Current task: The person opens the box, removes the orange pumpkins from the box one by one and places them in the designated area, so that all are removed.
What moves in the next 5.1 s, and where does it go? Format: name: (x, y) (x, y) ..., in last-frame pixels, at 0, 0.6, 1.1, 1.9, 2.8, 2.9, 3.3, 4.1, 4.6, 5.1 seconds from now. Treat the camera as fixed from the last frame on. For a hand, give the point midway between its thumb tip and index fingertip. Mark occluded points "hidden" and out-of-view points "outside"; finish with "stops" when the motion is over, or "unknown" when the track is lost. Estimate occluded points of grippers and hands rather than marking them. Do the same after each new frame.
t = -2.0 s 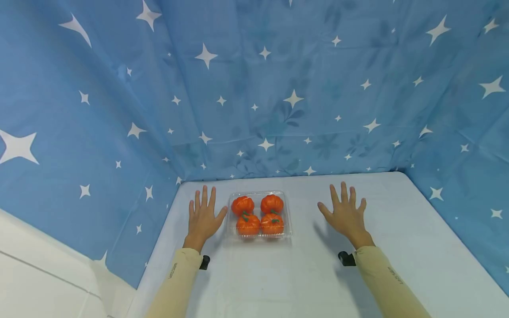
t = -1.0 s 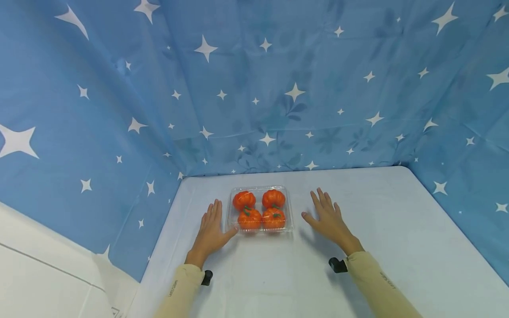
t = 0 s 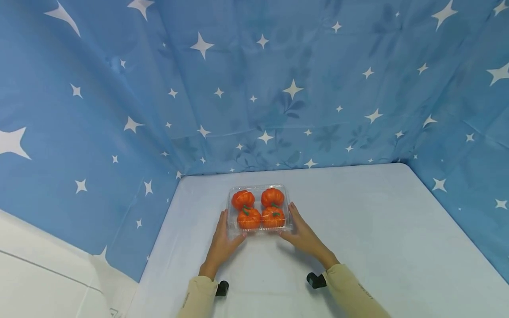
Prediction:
right hand: (288, 219) (285, 220) (285, 220) (284, 219) (291, 218) (292, 217) (291, 216) (291, 189) (294, 159) (298, 160)

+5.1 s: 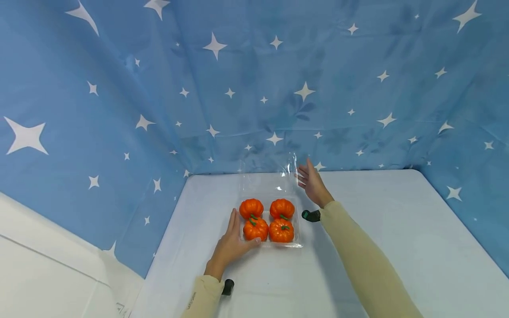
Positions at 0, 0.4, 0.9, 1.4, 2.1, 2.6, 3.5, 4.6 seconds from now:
small orange pumpkin: (282, 208) (282, 208) (282, 208) (282, 208) (278, 208) (278, 206) (310, 202) (313, 209)
right hand: (307, 162) (310, 174) (303, 172) (279, 203) (279, 205) (283, 199) (319, 195) (324, 202)

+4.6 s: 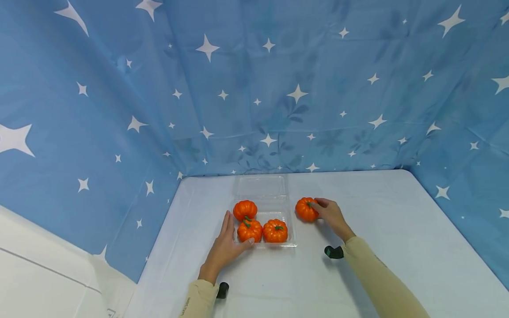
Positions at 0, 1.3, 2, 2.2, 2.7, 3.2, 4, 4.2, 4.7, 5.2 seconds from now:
small orange pumpkin: (275, 231) (275, 231) (275, 230) (275, 231) (275, 227) (281, 217) (305, 222) (309, 225) (313, 232) (314, 234)
right hand: (317, 202) (298, 199) (280, 230) (280, 230) (279, 226) (286, 218) (312, 220) (317, 224) (320, 231) (319, 233)

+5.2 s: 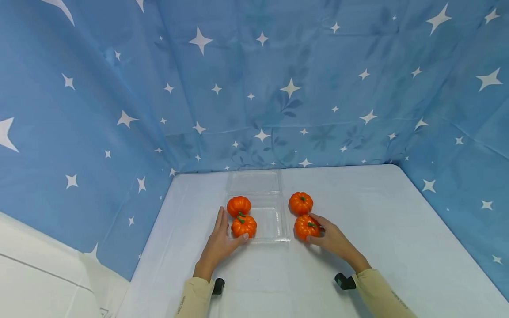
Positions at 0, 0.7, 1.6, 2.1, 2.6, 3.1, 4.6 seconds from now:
small orange pumpkin: (239, 207) (239, 207) (239, 207) (239, 207) (238, 207) (240, 206) (264, 194)
right hand: (312, 227) (303, 207) (259, 200) (245, 201) (237, 205) (242, 204) (275, 188)

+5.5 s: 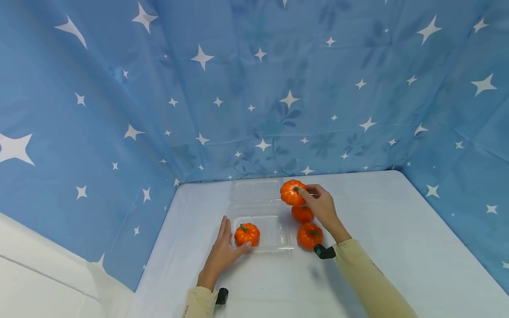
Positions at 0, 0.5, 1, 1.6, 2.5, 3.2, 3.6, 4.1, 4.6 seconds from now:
small orange pumpkin: (293, 193) (318, 190) (330, 206) stops
right hand: (307, 189) (332, 187) (345, 205) (345, 211) (344, 210) (350, 205) (344, 195) (326, 188) (285, 199)

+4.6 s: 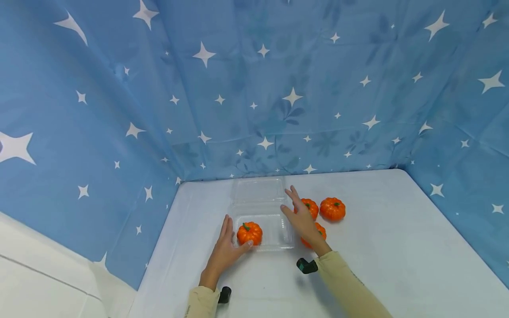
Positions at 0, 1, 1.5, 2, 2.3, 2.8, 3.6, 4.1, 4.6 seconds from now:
small orange pumpkin: (250, 234) (248, 234) (253, 226) (260, 217) (270, 213) (293, 211) (328, 217) (344, 229) (341, 235)
right hand: (288, 198) (252, 234) (257, 224) (267, 215) (277, 212) (300, 210) (337, 216) (352, 228) (350, 235)

